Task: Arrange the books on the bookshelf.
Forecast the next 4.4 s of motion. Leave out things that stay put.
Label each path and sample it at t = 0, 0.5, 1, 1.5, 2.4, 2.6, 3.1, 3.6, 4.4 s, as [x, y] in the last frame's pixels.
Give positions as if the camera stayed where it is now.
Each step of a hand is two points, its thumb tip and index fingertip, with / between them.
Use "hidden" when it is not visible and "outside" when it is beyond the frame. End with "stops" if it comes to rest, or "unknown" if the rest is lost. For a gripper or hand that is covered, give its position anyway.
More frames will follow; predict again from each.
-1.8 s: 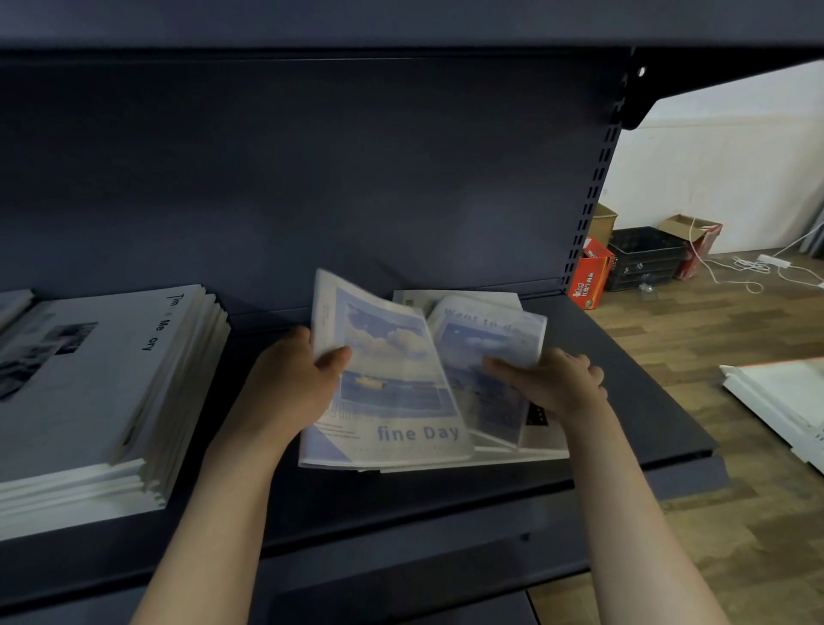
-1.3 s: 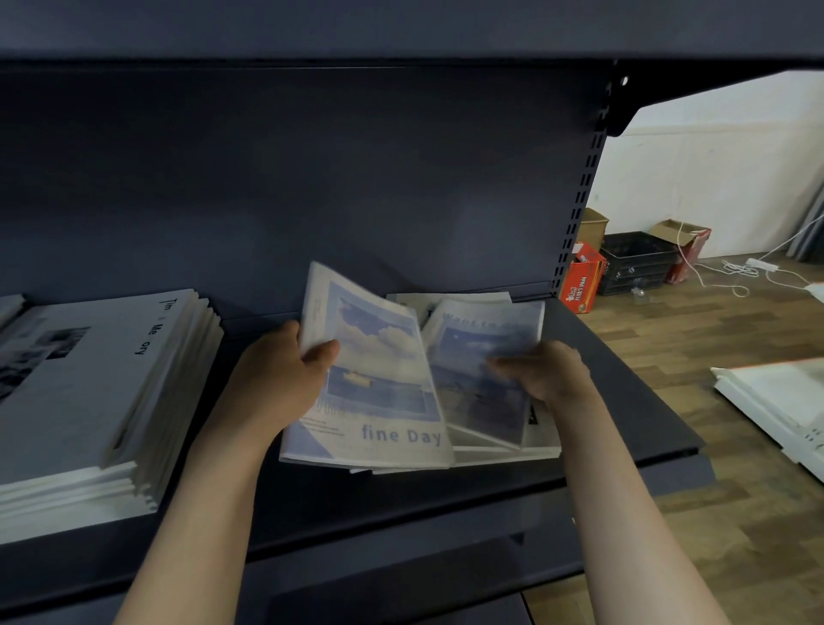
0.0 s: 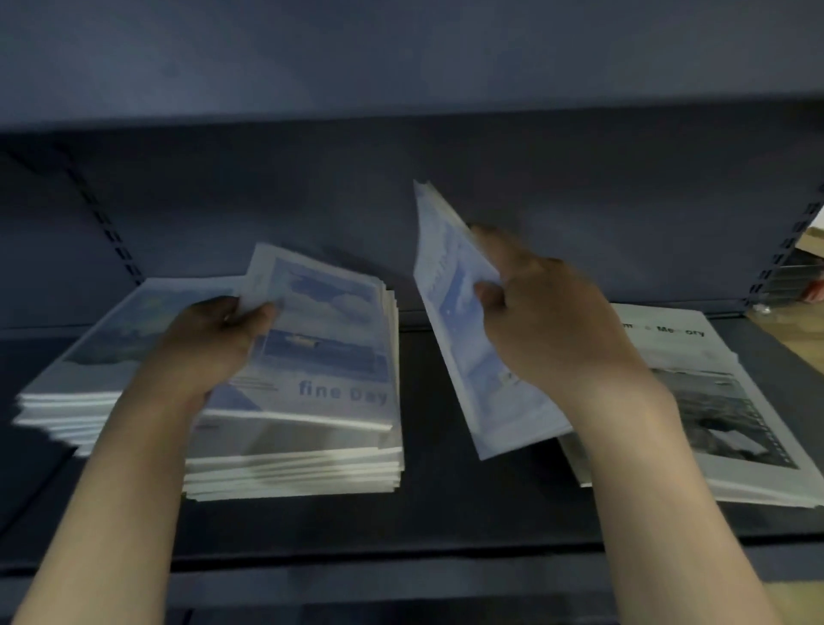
blue "fine Day" notebook: [313, 340] [293, 354] [175, 324] [150, 332] hidden hidden hidden hidden hidden
blue "Want to do" notebook: [474, 332] [431, 314] [322, 310] [266, 309] [172, 320] [179, 324] [165, 300] stops
Time & Memory notebook with sea photo: [708, 406] [708, 406] [708, 406] [708, 406] [708, 406] [708, 406] [708, 406] [708, 406] [658, 398]
left hand: [280, 293]/[270, 298] [250, 311]/[230, 342] [137, 278]/[128, 305] [111, 300]/[94, 326] [13, 286]/[21, 292] [33, 293]/[41, 293] [173, 287]/[174, 283] [489, 329]/[475, 330] [647, 387]/[569, 388]
right hand: [481, 272]/[462, 207] [409, 239]/[392, 187] [284, 233]/[274, 182] [219, 241]/[229, 198] [174, 292]/[180, 294] [176, 288]/[219, 287] [277, 301]/[302, 301] [557, 340]/[562, 346] [751, 394]/[743, 405]

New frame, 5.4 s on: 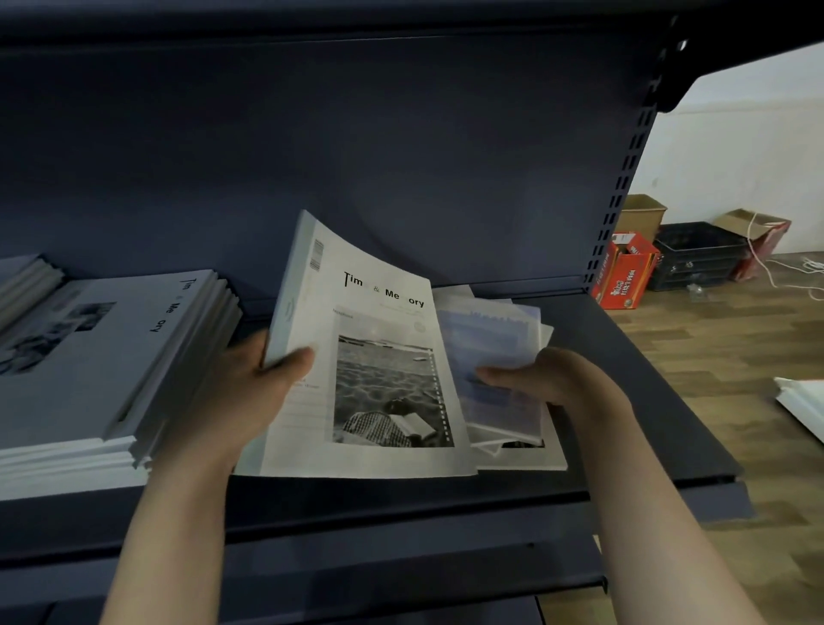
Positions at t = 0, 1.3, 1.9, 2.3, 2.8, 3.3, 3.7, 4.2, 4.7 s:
Time & Memory notebook with sea photo: [363, 367] [173, 329] [115, 367] [135, 367] [102, 365] stops
blue notebook with green hill picture: [489, 367] [241, 297] outside outside outside outside outside outside outside
left hand: [310, 343]/[309, 326] [62, 320]/[69, 309] outside outside outside outside outside outside outside
right hand: [471, 375]/[519, 374] [328, 292]/[329, 286] [148, 288]/[135, 281] [123, 277]/[119, 264] outside/[29, 226] [103, 316]/[138, 327] [61, 261]/[82, 269] outside outside

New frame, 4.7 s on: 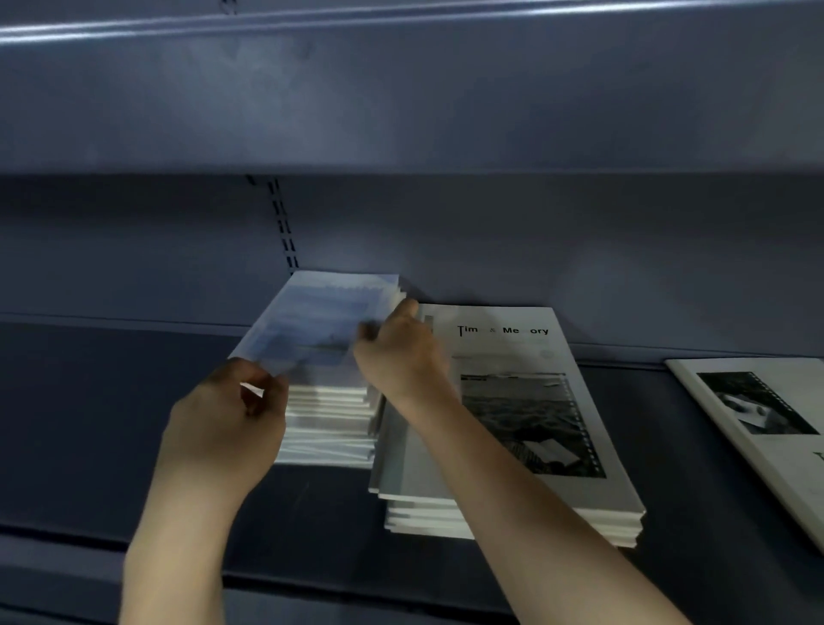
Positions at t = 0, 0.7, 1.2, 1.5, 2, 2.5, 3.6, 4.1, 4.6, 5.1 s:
Time & Memory notebook with two photos: [772, 438] [772, 438] [756, 461] [742, 458] [714, 445] [719, 456] [592, 376] [481, 395] [499, 398] [499, 398]
notebook with blue and yellow sky painting: outside outside outside outside outside outside [749, 377] [673, 374] [692, 323] [509, 304]
left hand: [274, 368]/[279, 383] [768, 423]/[755, 433] outside/[773, 491] outside/[777, 461] outside [818, 445]/outside [589, 355]/[593, 325] [441, 365]/[441, 356] [465, 381]/[450, 386] [410, 387]/[391, 369]
right hand: [370, 313]/[402, 302] [734, 406]/[724, 403] outside outside outside outside [819, 368]/[812, 371] [735, 374]/[712, 346] [758, 302]/[739, 305] [553, 291]/[552, 303]

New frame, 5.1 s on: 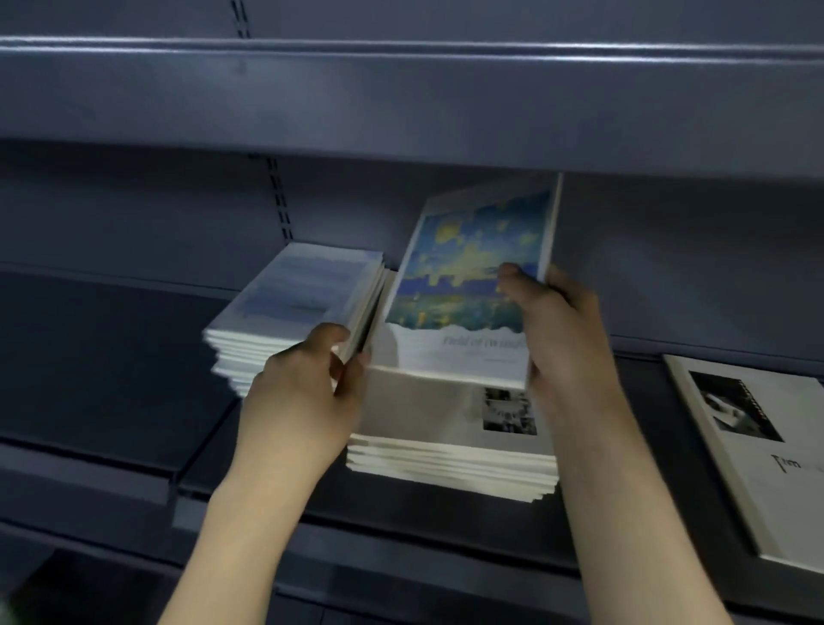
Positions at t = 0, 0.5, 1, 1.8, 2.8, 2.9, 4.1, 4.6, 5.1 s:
notebook with blue and yellow sky painting: [470, 281] [311, 274] [296, 284] stops
Time & Memory notebook with two photos: [766, 451] [766, 451] [766, 451] [766, 451] [796, 470] [793, 469] [600, 363] [482, 373] [452, 368]
left hand: [365, 341]/[353, 327] [248, 312]/[247, 295] [261, 317]/[271, 311] [589, 342]/[577, 355] [799, 496]/[696, 450] [793, 491]/[686, 442] [592, 353]/[585, 357] [407, 345]/[401, 358] [415, 398]/[367, 384]
right hand: [494, 267]/[490, 277] [333, 257]/[327, 278] [340, 272]/[368, 278] [640, 372]/[632, 392] outside outside [698, 406]/[678, 432] [561, 381]/[573, 426] [536, 376]/[539, 400]

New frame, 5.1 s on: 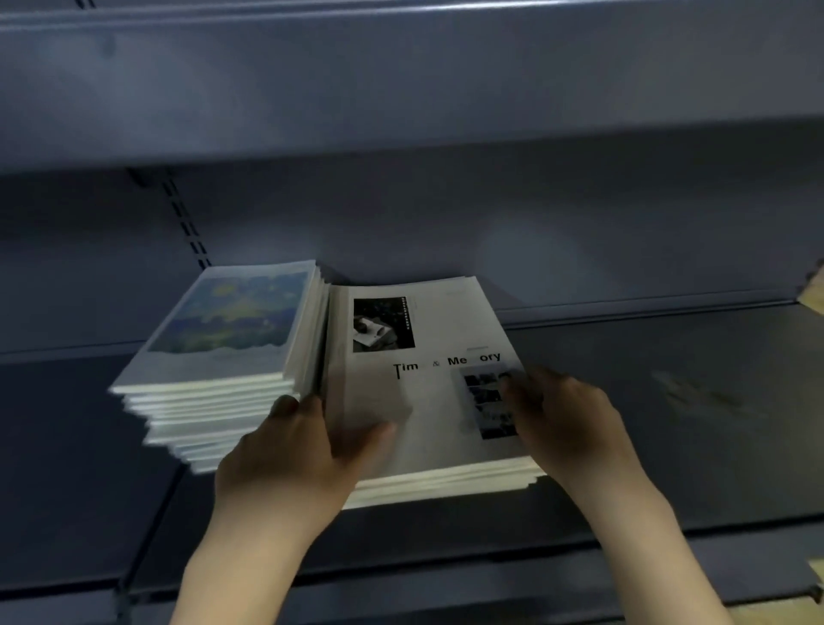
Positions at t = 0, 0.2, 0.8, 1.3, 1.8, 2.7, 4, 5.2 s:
Time & Memory notebook with two photos: [422, 374] [420, 383] [428, 399] [422, 405] [426, 407] [437, 396] stops
stack of white Time & Memory notebooks: [435, 485] [435, 485] [426, 459] [428, 456] [429, 457] [429, 453] [429, 456] [425, 450]
left hand: [395, 417]/[337, 413] [408, 457]/[338, 444] [367, 456]/[314, 450] [352, 458]/[307, 448] [354, 457]/[311, 439] [378, 451]/[326, 439] [373, 473]/[336, 490] [372, 459]/[349, 479]
right hand: [509, 363]/[515, 385] [471, 410]/[497, 392] [470, 461]/[495, 407] [475, 450]/[512, 408] [483, 447]/[499, 411] [491, 448]/[503, 417] [493, 458]/[516, 437] [497, 454]/[538, 461]

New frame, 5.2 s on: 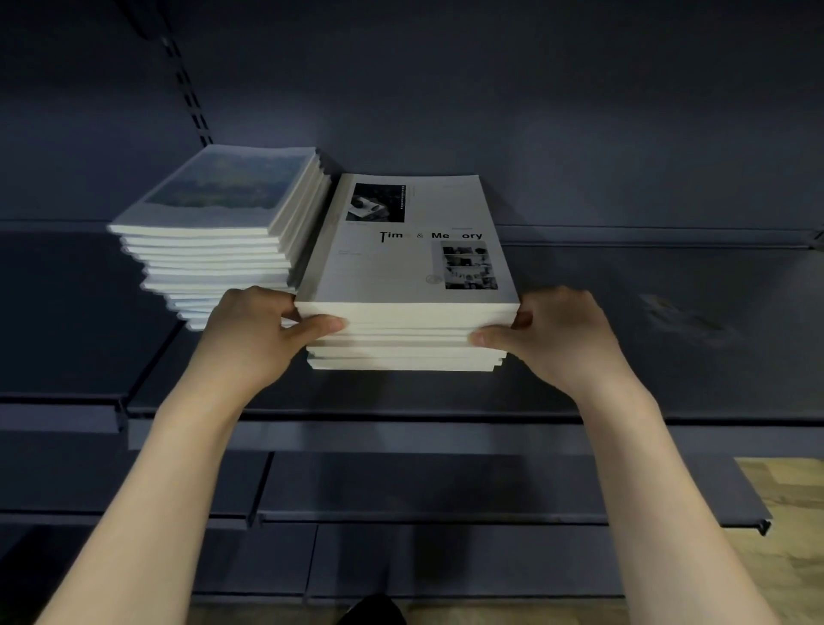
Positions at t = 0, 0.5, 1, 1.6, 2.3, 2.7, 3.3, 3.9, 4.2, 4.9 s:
left hand: [347, 314]/[325, 331] [349, 327]/[323, 332] [352, 342]/[328, 320] [344, 338]/[303, 352] [343, 345]/[327, 328] [341, 342]/[320, 330] [336, 345]/[324, 338] [340, 339]/[323, 330] [339, 343]/[326, 330] [355, 357]/[328, 337]
right hand: [466, 327]/[505, 340] [463, 331]/[510, 346] [456, 342]/[511, 339] [456, 342]/[487, 334] [467, 345]/[502, 340] [469, 344]/[515, 354] [467, 346]/[510, 360] [463, 341]/[500, 357] [461, 345]/[502, 346] [467, 351]/[485, 344]

